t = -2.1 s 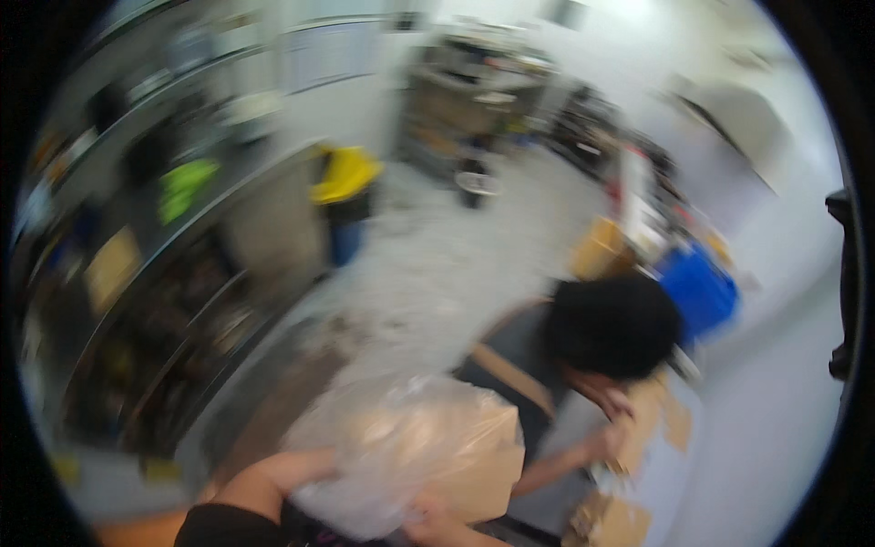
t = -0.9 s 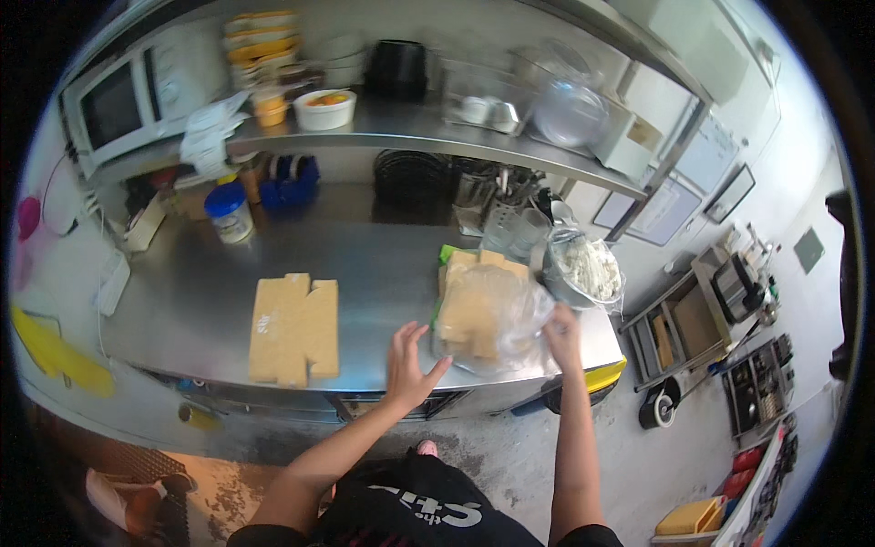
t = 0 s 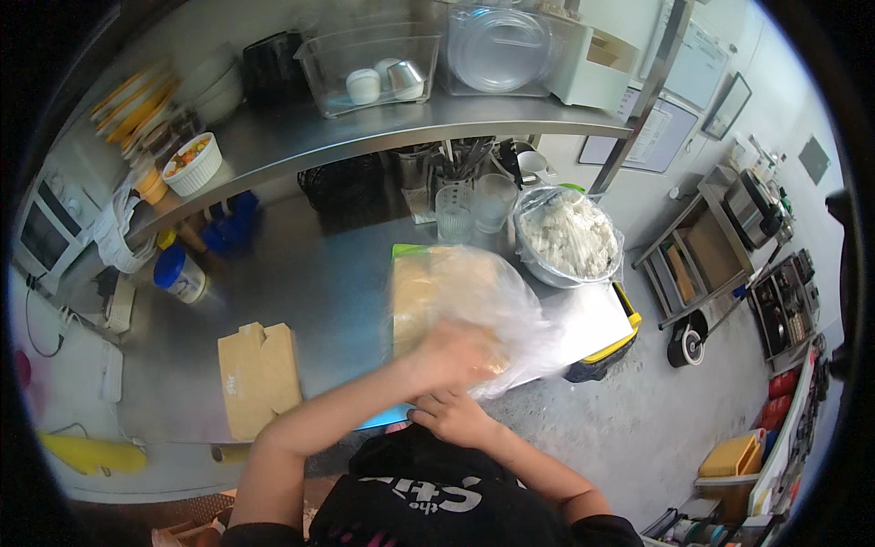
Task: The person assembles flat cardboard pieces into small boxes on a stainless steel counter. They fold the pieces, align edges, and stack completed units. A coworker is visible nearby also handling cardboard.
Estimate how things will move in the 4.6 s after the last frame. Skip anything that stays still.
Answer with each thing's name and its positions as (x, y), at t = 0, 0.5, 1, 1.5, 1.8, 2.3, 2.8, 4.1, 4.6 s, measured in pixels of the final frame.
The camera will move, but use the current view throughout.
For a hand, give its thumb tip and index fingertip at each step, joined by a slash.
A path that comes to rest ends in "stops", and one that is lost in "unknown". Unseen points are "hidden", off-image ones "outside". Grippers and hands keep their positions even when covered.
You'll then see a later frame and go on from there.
clear plastic bag of cardboard blanks: (458, 308) (425, 320) (441, 313) (443, 326) (442, 331) (445, 323) stops
left hand: (487, 380)/(488, 358) (367, 336)/(364, 311) (410, 363)/(416, 340) (439, 426)/(424, 412) (408, 416)/(401, 406) (465, 389)/(465, 356) (480, 412)/(481, 393) (437, 424)/(407, 427) (305, 318)/(307, 311)
right hand: (422, 416)/(414, 396) (498, 436)/(494, 423) (461, 371)/(474, 345) (510, 393)/(526, 396) (494, 395)/(497, 391) (505, 383)/(512, 360) (524, 388)/(532, 371) (520, 359)/(519, 351) (534, 362)/(533, 340)

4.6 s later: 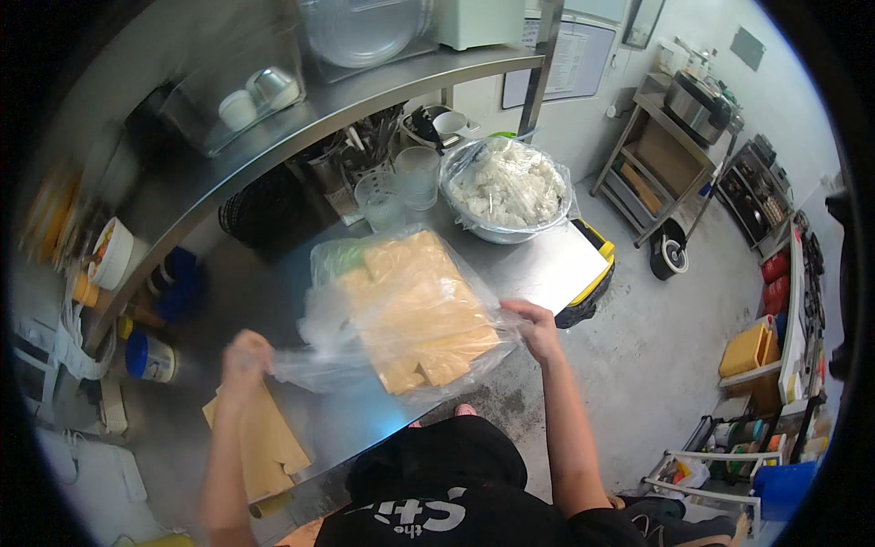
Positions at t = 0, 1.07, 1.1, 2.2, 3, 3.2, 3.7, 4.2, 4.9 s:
clear plastic bag of cardboard blanks: (407, 315) (411, 316) (411, 317) (412, 299) (383, 299) stops
thick stack of brown box blanks: hidden hidden hidden (427, 322) (434, 308) (439, 308) (454, 303) (427, 317) (412, 319)
left hand: (269, 360)/(268, 353) (377, 412)/(364, 402) (375, 413)/(362, 403) (351, 286)/(350, 276) (400, 347)/(368, 329) (405, 346)/(374, 327) (266, 399)/(230, 391) (392, 348)/(362, 321) (395, 348)/(364, 334)
right hand: (514, 327)/(505, 304) (505, 393)/(499, 385) (509, 391)/(503, 383) (458, 255)/(453, 246) (466, 304)/(485, 293) (470, 301)/(485, 292) (471, 303)/(499, 298) (467, 320)/(487, 316) (485, 316)/(474, 317)

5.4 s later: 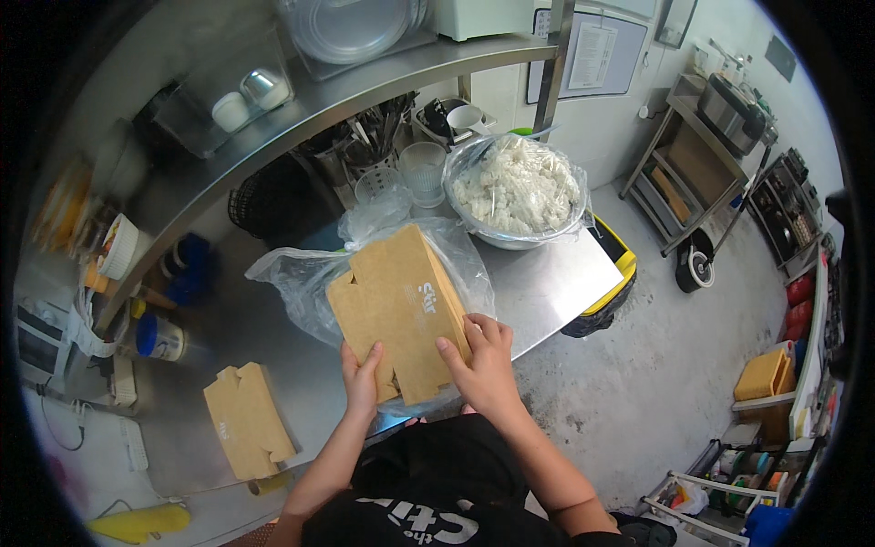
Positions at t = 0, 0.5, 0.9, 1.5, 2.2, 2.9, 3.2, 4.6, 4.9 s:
clear plastic bag of cardboard blanks: (376, 290) (376, 290) (376, 290) (376, 290) (378, 309) (393, 314) (446, 299) (399, 317) (399, 317)
thick stack of brown box blanks: (399, 315) (404, 313) (406, 312) (407, 315) (496, 280) (597, 366) (591, 431) (357, 374) (347, 377)
left hand: (377, 342)/(364, 329) (385, 340)/(362, 324) (387, 340)/(364, 325) (388, 343)/(359, 327) (399, 377)/(376, 348) (335, 377)/(300, 334) (460, 312)/(478, 288) (249, 424)/(229, 416) (251, 427)/(229, 419)
right hand: (440, 344)/(465, 322) (447, 336)/(469, 316) (452, 338)/(475, 314) (450, 338)/(472, 321) (555, 294)/(545, 252) (630, 403)/(620, 357) (607, 518)/(629, 448) (372, 374)/(382, 343) (343, 388)/(349, 348)

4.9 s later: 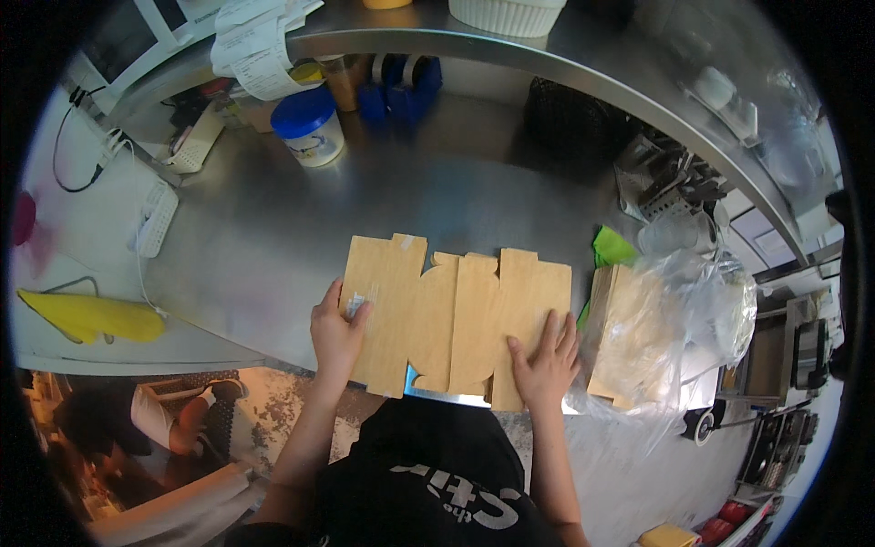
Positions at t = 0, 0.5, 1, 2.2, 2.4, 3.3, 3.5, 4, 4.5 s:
thick stack of brown box blanks: (510, 328) (511, 328) (514, 326) (510, 322) (509, 325) (515, 329) (527, 335) (518, 321) (516, 321)
left hand: (367, 309)/(338, 281) (398, 294)/(388, 259) (448, 271)/(457, 251) (534, 252)/(516, 222) (547, 271)/(526, 251) (421, 334)/(415, 303) (369, 317)/(329, 270) unknown
right hand: (519, 343)/(560, 316) (500, 332)/(526, 293) (461, 311)/(472, 278) (504, 409)/(500, 376) (502, 408)/(498, 377) (504, 346)/(548, 309) (534, 344)/(587, 322) (490, 361)/(512, 326) (479, 362)/(507, 328)

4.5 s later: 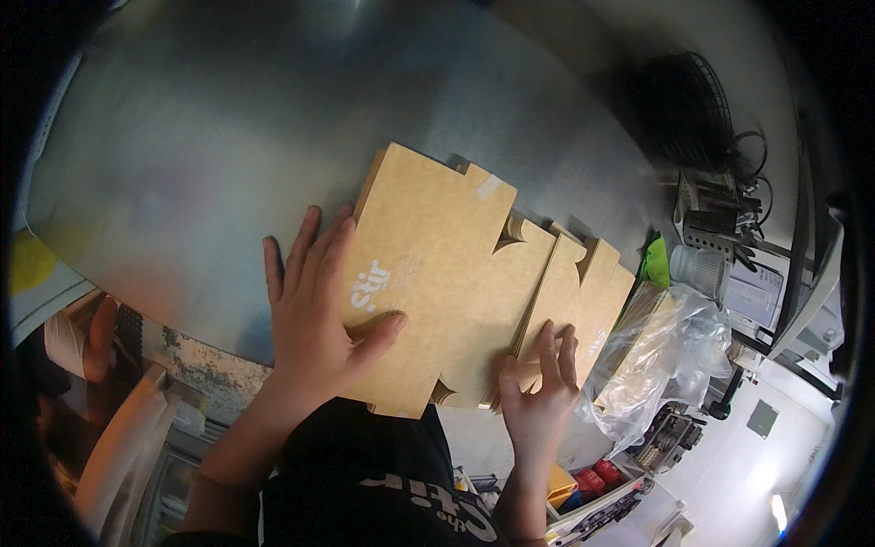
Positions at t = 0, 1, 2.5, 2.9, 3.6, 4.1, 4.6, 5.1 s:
thick stack of brown box blanks: (563, 323) (558, 330) (556, 317) (534, 316) (549, 324) (575, 350) (563, 328) (560, 317)
stack of brown box blanks with taped tab: (440, 287) (440, 287) (440, 287) (440, 287) (440, 287) (440, 287) (421, 287) (439, 288)
thin bunch of brown box blanks: (577, 317) (677, 384) (663, 379) (663, 379) (663, 379) (663, 379) hidden hidden
thin bunch of brown box blanks: hidden hidden hidden (534, 313) (554, 321) (650, 355) (665, 368) (665, 368)
left hand: (391, 313)/(349, 220) (446, 335)/(472, 289) (480, 373)/(490, 310) (470, 363)/(486, 301) (550, 249)/(556, 222) (579, 272)/(588, 229) (406, 294)/(338, 200) (420, 315)/(347, 204)
right hand: (508, 360)/(548, 325) (634, 382)/(655, 362) (482, 362)/(511, 311) (559, 342)/(590, 331) (549, 339)/(596, 334) (663, 385)/(676, 382) (480, 359)/(505, 313) (476, 367)/(499, 313)

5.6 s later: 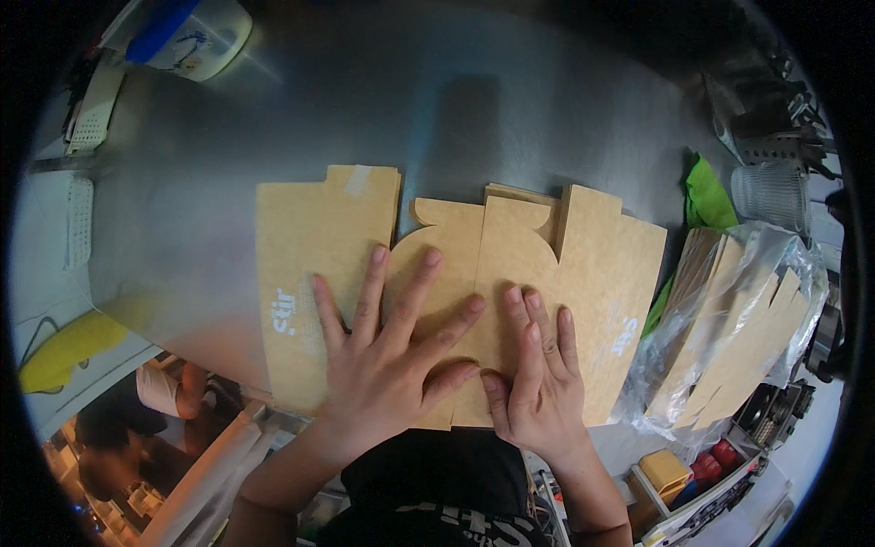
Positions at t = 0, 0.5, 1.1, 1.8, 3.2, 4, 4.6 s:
thick stack of brown box blanks: (563, 306) (563, 306) (539, 305) (641, 501) outside outside outside
left hand: (467, 363)/(474, 299) (453, 352)/(462, 292) (443, 327)/(453, 270) (509, 429)/(528, 341) outside outside outside
right hand: (483, 375)/(527, 310) (477, 376)/(485, 311) (584, 355)/(607, 338) (608, 541)/(642, 504) outside outside outside/(454, 544)

